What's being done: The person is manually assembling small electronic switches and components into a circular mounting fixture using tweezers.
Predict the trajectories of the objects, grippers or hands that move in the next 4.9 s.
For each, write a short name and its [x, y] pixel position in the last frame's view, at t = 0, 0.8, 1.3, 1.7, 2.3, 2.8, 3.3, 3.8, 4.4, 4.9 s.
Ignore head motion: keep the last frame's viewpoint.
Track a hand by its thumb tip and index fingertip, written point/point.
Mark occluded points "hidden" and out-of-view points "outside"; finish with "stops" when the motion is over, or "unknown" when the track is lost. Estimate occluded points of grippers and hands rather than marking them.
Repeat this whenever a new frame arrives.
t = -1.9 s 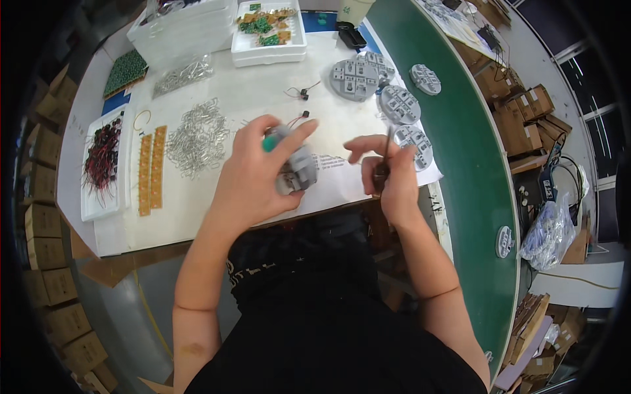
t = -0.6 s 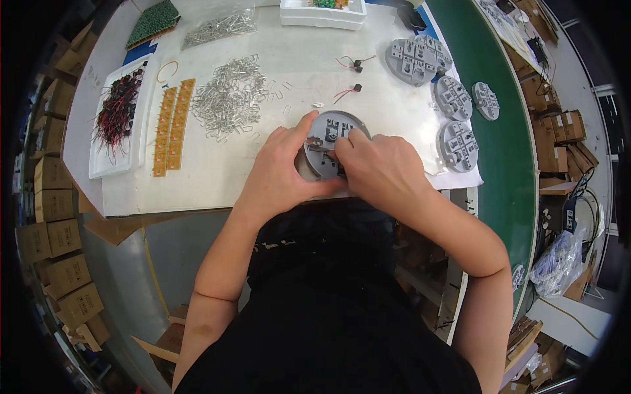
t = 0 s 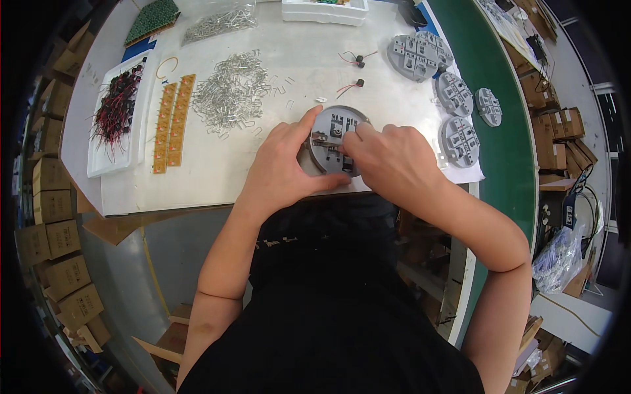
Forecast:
metal tweezers: [332, 147] [329, 144] [329, 200] [328, 159] [328, 111] [327, 76] [336, 79] [345, 82] [348, 157] [341, 167]
round gray plastic fixture: [338, 141] [336, 139] [354, 147] [527, 156] [533, 257] stops
round gray plastic fixture: [489, 106] [489, 106] [489, 106] [489, 106] [530, 136] [326, 150] [321, 151] [326, 143] [325, 145] [336, 146]
small green block: hidden hidden hidden hidden [278, 140] [303, 122] hidden hidden [305, 127] [332, 116]
left hand: [341, 183]/[317, 110] [337, 183]/[316, 110] [315, 158]/[312, 119] [288, 138]/[292, 126] [283, 154]/[284, 132] [320, 187]/[312, 124] [322, 187]/[311, 123] [327, 182]/[316, 119] [317, 166]/[307, 113] [328, 128]/[329, 114]
right hand: [356, 154]/[363, 151] [351, 155]/[365, 149] [340, 175]/[350, 143] [526, 154]/[534, 161] [489, 148]/[495, 145] [327, 99]/[323, 87] [309, 106]/[307, 100] [341, 116]/[348, 102] [345, 157]/[343, 130] [335, 158]/[342, 136]

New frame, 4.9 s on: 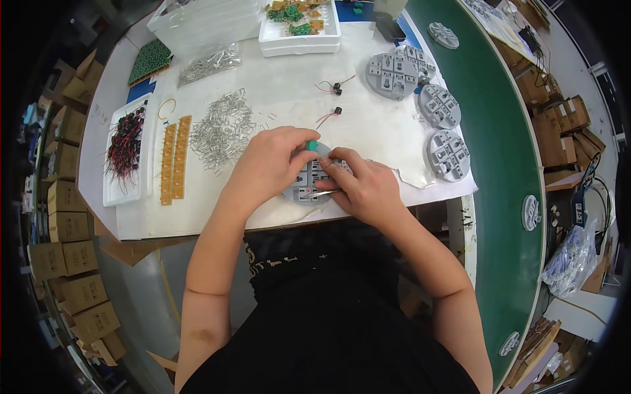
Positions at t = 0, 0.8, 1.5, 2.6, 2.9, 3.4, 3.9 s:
metal tweezers: [326, 192] [346, 119] [334, 165] [332, 180] [331, 192] [340, 166] [351, 135]
round gray plastic fixture: [313, 175] [309, 178] [309, 178] [314, 173] [315, 172] [324, 161] [315, 167]
small black wired component: [338, 110] [334, 128] [319, 172] hidden hidden hidden hidden
left hand: [311, 157]/[311, 143] [308, 135]/[301, 112] [312, 169]/[315, 170] [322, 198]/[305, 144] [321, 203]/[304, 140] [328, 196]/[332, 127] [318, 204]/[291, 136]
right hand: [321, 184]/[325, 163] [337, 134]/[336, 123] [328, 177]/[327, 173] [348, 183]/[337, 177] [347, 190]/[335, 176] [351, 185]/[348, 163] [366, 140]/[369, 144]

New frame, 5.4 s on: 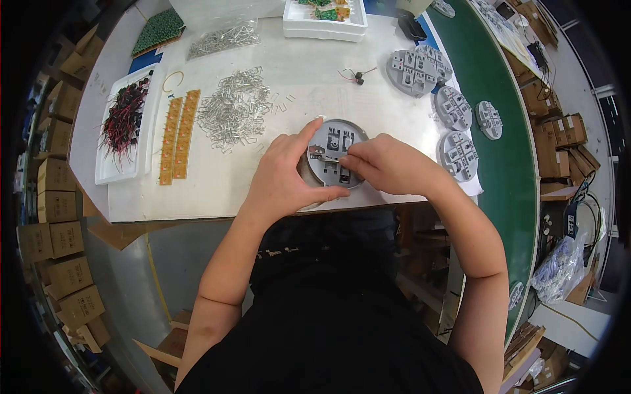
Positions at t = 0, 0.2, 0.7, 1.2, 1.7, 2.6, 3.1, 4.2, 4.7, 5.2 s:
metal tweezers: [330, 159] [330, 159] [327, 156] [325, 156] [328, 158] [541, 167] [456, 180] [258, 66] [362, 88] [353, 103]
round gray plastic fixture: [336, 154] [337, 154] [335, 153] [333, 151] [334, 153] [517, 155] [532, 186] stops
round gray plastic fixture: [488, 119] [488, 119] [488, 119] [488, 119] [488, 119] [488, 119] [462, 148] [310, 162] [340, 151] [327, 156]
small green block: hidden hidden hidden hidden hidden [291, 150] [287, 134] hidden hidden [303, 127]
left hand: [343, 196]/[320, 122] [344, 195]/[320, 122] [344, 195]/[320, 124] [344, 193]/[321, 121] [341, 194]/[319, 123] [293, 156]/[298, 141] [300, 165]/[297, 125] [295, 185]/[288, 130] [317, 180]/[309, 121] [330, 188]/[318, 128]
right hand: [343, 164]/[355, 171] [341, 163]/[353, 170] [338, 159]/[355, 167] [337, 158]/[357, 167] [342, 160]/[363, 168] [526, 161]/[528, 169] [468, 176]/[472, 169] [274, 99]/[282, 93] [347, 114]/[356, 118] [343, 127]/[357, 131]

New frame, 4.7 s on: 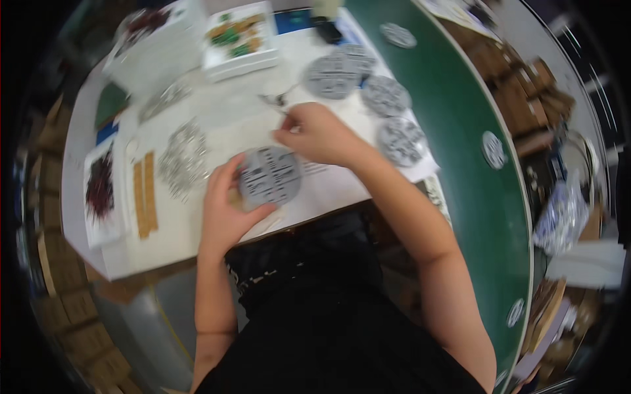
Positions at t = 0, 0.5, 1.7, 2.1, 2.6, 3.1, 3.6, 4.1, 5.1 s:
metal tweezers: [280, 110] [279, 125] [284, 178] [281, 160] [290, 192] [305, 170] [291, 95] [309, 168] [307, 181]
round gray plastic fixture: [269, 176] [240, 189] [266, 185] [268, 185] [264, 185] [267, 188] [258, 191] stops
small green block: hidden [234, 164] [244, 170] [241, 172] [247, 164] [266, 160] stops
small black wired component: [279, 103] [279, 103] [279, 103] [279, 103] [279, 103] [279, 103] [279, 105] [270, 170] [285, 186]
left hand: [266, 207]/[242, 156] [275, 212]/[248, 160] [249, 180]/[246, 165] [251, 178]/[248, 164] [249, 167]/[246, 160] [272, 164]/[266, 158] [256, 166]/[238, 132] [263, 175]/[265, 163] [278, 190]/[275, 191]
right hand: [272, 139]/[284, 139] [276, 151]/[292, 150] [282, 180]/[271, 163] [284, 170]/[271, 155] [288, 192]/[283, 170] [287, 176]/[284, 155] [287, 110]/[286, 103] [279, 170]/[272, 159] [294, 187]/[287, 174]

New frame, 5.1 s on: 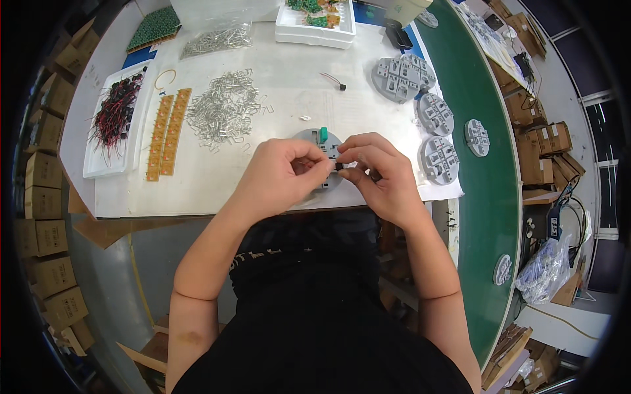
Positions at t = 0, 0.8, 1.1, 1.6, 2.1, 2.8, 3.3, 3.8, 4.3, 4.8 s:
metal tweezers: [361, 168] [351, 161] [337, 177] [422, 170] [332, 162] [322, 158] [320, 155] [319, 156] [338, 156] [369, 168]
round gray plastic fixture: [319, 161] [317, 165] [317, 159] [333, 151] [328, 152] [326, 152] [324, 151] [324, 151] [335, 154] [491, 135]
small green block: [323, 134] [323, 134] [323, 134] [304, 127] hidden hidden hidden hidden hidden hidden
left hand: [330, 168]/[324, 168] [322, 171]/[314, 153] [323, 187]/[311, 135] [327, 187]/[342, 124] [323, 192]/[305, 127] [324, 194]/[304, 127] [327, 194]/[307, 128] [329, 195]/[306, 127] [304, 178]/[297, 138] [289, 161]/[299, 149]
right hand: [344, 170]/[344, 155] [347, 169]/[347, 162] [348, 178]/[344, 166] [391, 165]/[381, 156] [349, 162]/[360, 163] [334, 161]/[351, 166] [333, 160]/[345, 166] [336, 161]/[347, 166] [334, 174]/[343, 160] [497, 134]/[510, 139]

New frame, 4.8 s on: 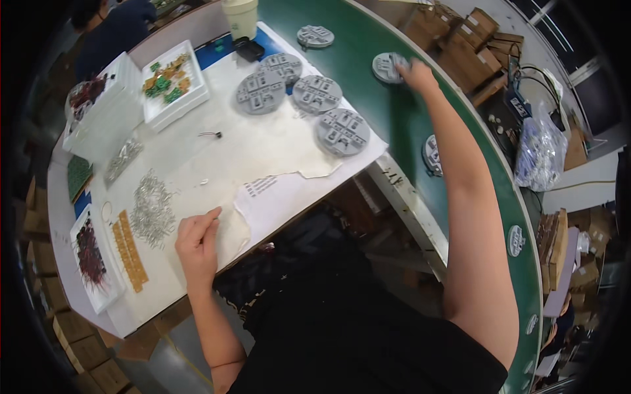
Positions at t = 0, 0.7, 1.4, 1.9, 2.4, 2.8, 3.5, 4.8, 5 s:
metal tweezers: [269, 191] [314, 180] [222, 183] [247, 179] [259, 182] [240, 209] [255, 224] [187, 144] [215, 152]
round gray plastic fixture: [390, 68] [329, 108] stops
round gray plastic fixture: [433, 155] [273, 177] [209, 218] [209, 218] [209, 218] [220, 212] [221, 211] [227, 216] [227, 213]
small green block: hidden [181, 212] [180, 198] hidden hidden hidden [209, 208] [206, 206] hidden
small black wired component: [219, 135] [219, 135] [208, 193] [211, 205] [228, 207] hidden hidden hidden hidden
left hand: [215, 224]/[215, 210] [220, 233]/[183, 201] [196, 209]/[179, 186] [203, 214]/[208, 214] [221, 217]/[210, 213] [222, 218]/[214, 217] [226, 219]/[213, 213] [246, 233]/[212, 205] [245, 234]/[213, 203]
right hand: [397, 62]/[415, 57] [318, 186]/[316, 173] [218, 196]/[207, 186] [225, 209]/[214, 201] [242, 208]/[229, 202] [249, 208]/[240, 204] [256, 211]/[238, 204] [198, 172]/[199, 162] [227, 179]/[226, 162]

